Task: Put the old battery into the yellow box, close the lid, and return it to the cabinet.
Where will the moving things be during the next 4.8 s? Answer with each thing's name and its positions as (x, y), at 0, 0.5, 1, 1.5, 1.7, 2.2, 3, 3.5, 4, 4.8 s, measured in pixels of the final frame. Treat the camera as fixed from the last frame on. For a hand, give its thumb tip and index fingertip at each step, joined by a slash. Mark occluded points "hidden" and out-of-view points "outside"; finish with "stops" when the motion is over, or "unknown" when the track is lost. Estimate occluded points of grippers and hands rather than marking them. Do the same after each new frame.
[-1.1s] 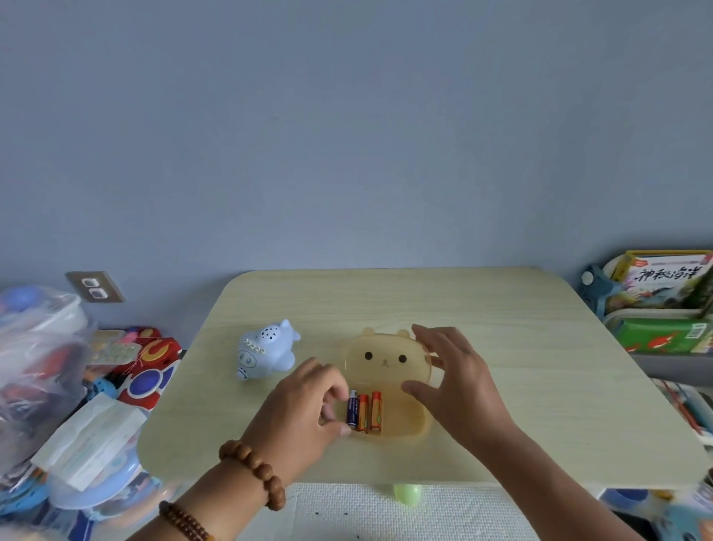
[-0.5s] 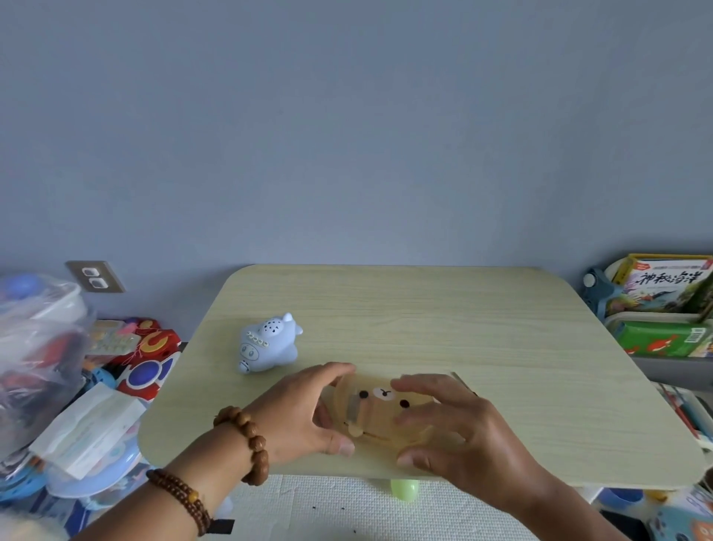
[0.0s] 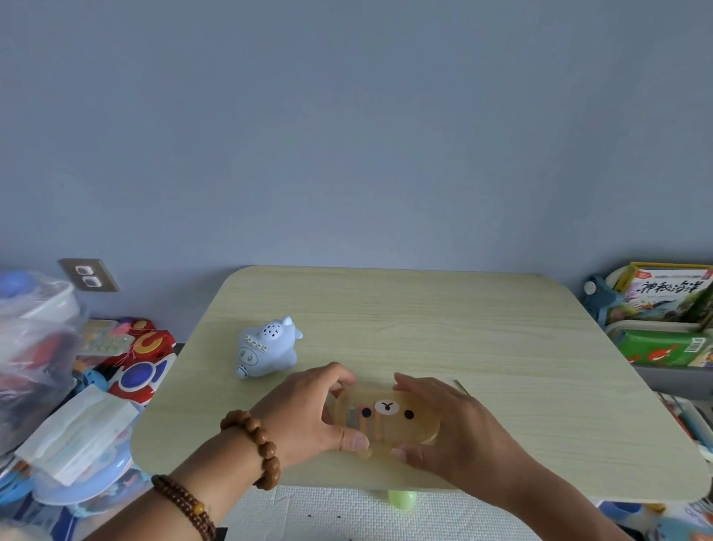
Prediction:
yellow bear-face plastic box: (385, 418) (386, 422) (384, 420) (380, 417) (369, 408) (311, 310) hidden hidden hidden hidden
small black-handled screwdriver: (462, 389) (462, 389) (462, 389) (462, 389) (462, 392) (314, 214) hidden hidden hidden hidden
left hand: (368, 443)/(361, 379) (368, 451)/(366, 382) (367, 464)/(369, 369) (365, 459)/(366, 378) (353, 447)/(357, 370) (289, 357)/(298, 283) unknown
right hand: (391, 454)/(392, 375) (392, 455)/(387, 381) (393, 454)/(387, 381) (467, 425)/(489, 396) (487, 426)/(487, 417) (401, 304)/(393, 304) unknown

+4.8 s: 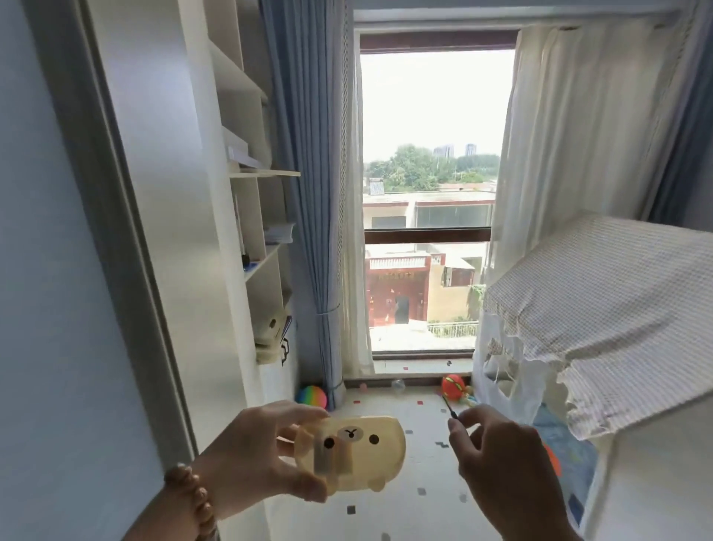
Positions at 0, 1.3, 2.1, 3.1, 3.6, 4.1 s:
yellow bear-face plastic box: (351, 453) (389, 258) (356, 244) (280, 244) (272, 244) (270, 244)
small black-handled screwdriver: (453, 414) (418, 257) (378, 239) (290, 232) (280, 234) (277, 238)
left hand: (326, 503)/(329, 418) (385, 265)/(380, 253) (355, 249)/(349, 242) (287, 250)/(270, 241) (279, 250)/(265, 242) (276, 246)/(258, 241)
right hand: (444, 422)/(451, 432) (416, 264)/(418, 266) (377, 247)/(378, 246) (288, 237)/(289, 239) (276, 237)/(277, 239) (275, 247)/(278, 244)

